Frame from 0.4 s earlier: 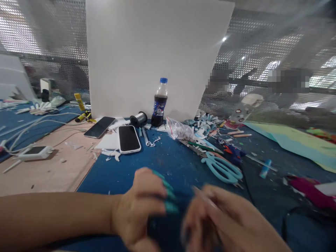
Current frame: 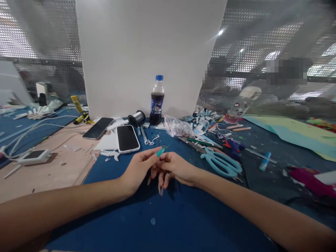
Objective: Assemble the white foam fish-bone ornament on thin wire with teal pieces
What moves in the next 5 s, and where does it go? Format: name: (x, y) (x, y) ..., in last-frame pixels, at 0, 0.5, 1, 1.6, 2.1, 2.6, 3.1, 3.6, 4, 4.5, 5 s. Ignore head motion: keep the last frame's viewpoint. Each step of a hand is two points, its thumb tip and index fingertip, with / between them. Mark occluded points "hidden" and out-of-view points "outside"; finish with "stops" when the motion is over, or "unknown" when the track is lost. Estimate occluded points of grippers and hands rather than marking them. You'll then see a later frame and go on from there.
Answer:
white and teal foam fish-bone ornament on wire: hidden (162, 149) (161, 150) (165, 153) (163, 155) (157, 152) (158, 157) (156, 158) (156, 158) (164, 158) (171, 155)
clear plastic bag: (177, 127) (177, 127) (177, 127) (177, 127) (177, 127) (177, 127) (182, 113) (179, 113) (178, 118) stops
left hand: (162, 153)/(164, 150) (156, 147)/(158, 152) (153, 145)/(156, 148) (162, 152)/(157, 160) (159, 150)/(153, 157) (156, 147)/(149, 154) (157, 148)/(150, 156) (158, 149)/(150, 158) (156, 148)/(150, 156) (160, 154)/(160, 156) (165, 162)/(170, 145)
right hand: (152, 159)/(153, 168) (158, 160)/(158, 168) (158, 160)/(158, 168) (159, 161)/(157, 169) (161, 162)/(157, 169) (167, 150)/(160, 150) (169, 123)/(169, 121) (162, 119)/(163, 116) (169, 125)/(173, 123) (184, 147)/(169, 151) (184, 148)/(184, 162)

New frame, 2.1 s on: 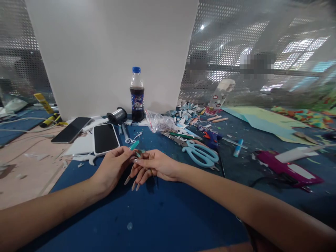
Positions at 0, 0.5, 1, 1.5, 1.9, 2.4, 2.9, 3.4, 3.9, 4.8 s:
white and teal foam fish-bone ornament on wire: (141, 153) (135, 150) (135, 156) (133, 157) (132, 158) (141, 156) (150, 152) (154, 156) (148, 157) (150, 161)
clear plastic bag: (160, 122) (160, 122) (163, 107) (162, 107) (162, 112) stops
left hand: (136, 148)/(131, 156) (132, 145)/(126, 153) (133, 146)/(127, 156) (132, 147)/(126, 157) (130, 146)/(126, 156) (136, 153)/(137, 154) (145, 159)/(149, 141) (146, 162)/(152, 145) (143, 163)/(149, 151) (144, 166)/(150, 156)
right hand: (136, 161)/(135, 168) (145, 147)/(139, 147) (151, 118)/(151, 117) (144, 114)/(146, 112) (149, 120)/(154, 118) (159, 143)/(146, 148) (161, 144)/(162, 158) (159, 140)/(165, 153) (155, 152)/(165, 168) (153, 157)/(165, 176)

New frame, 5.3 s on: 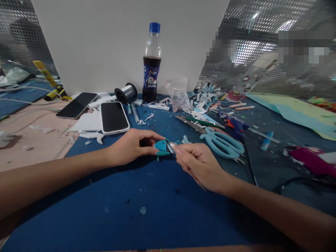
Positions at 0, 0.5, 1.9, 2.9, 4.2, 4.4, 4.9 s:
left hand: (161, 152)/(166, 141) (161, 152)/(168, 142) (164, 148)/(171, 139) (159, 149)/(170, 143) (160, 141)/(166, 133) (161, 148)/(169, 136) (163, 156)/(170, 138)
right hand: (173, 145)/(190, 168) (171, 147)/(189, 168) (159, 169)/(162, 148) (161, 162)/(167, 149) (173, 141)/(174, 137) (173, 142)/(171, 137) (172, 143)/(171, 139)

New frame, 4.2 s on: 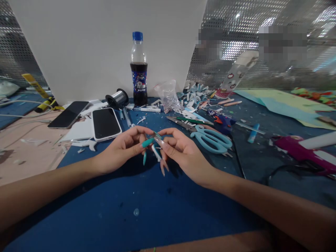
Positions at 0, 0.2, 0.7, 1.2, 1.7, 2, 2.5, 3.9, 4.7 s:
white and teal foam fish-bone ornament on wire: (156, 149) (157, 151) (156, 152) (156, 156) (156, 150) (156, 150) (160, 154) (156, 147) (157, 143)
left hand: (148, 143)/(153, 135) (149, 149)/(156, 137) (151, 157)/(157, 139) (151, 161)/(158, 140) (148, 148)/(154, 130) (147, 145)/(152, 131) (147, 150)/(153, 134) (139, 143)/(140, 130) (136, 135)/(134, 126)
right hand: (160, 141)/(161, 137) (160, 142)/(159, 138) (159, 144)/(158, 139) (157, 151)/(154, 141) (159, 148)/(155, 138) (152, 160)/(154, 145) (159, 160)/(151, 147) (153, 161)/(160, 144) (155, 152)/(162, 140)

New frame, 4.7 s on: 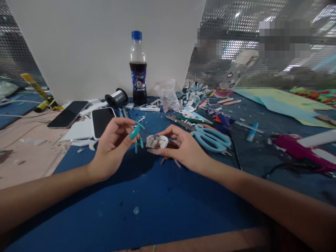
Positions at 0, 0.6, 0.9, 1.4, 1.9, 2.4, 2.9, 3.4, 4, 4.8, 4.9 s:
white and teal foam fish-bone ornament on wire: (157, 142) (160, 141) (156, 145) (156, 151) (161, 174) (154, 165) (153, 162) (153, 163) (144, 170) (137, 169) (138, 168)
left hand: (136, 134)/(134, 126) (141, 158)/(154, 146) (139, 142)/(144, 124) (146, 158)/(164, 158) (146, 142)/(152, 143) (140, 131)/(141, 137) (140, 130)/(141, 136) (140, 129)/(141, 135) (144, 133)/(143, 143) (141, 129)/(143, 137) (141, 129)/(142, 137)
right hand: (155, 151)/(162, 139) (156, 148)/(160, 139) (154, 156)/(158, 142) (154, 170)/(157, 152) (162, 132)/(159, 138) (160, 134)/(164, 138) (159, 137)/(163, 139) (158, 138)/(163, 139) (160, 132)/(165, 135) (159, 137)/(162, 137) (158, 137)/(162, 138)

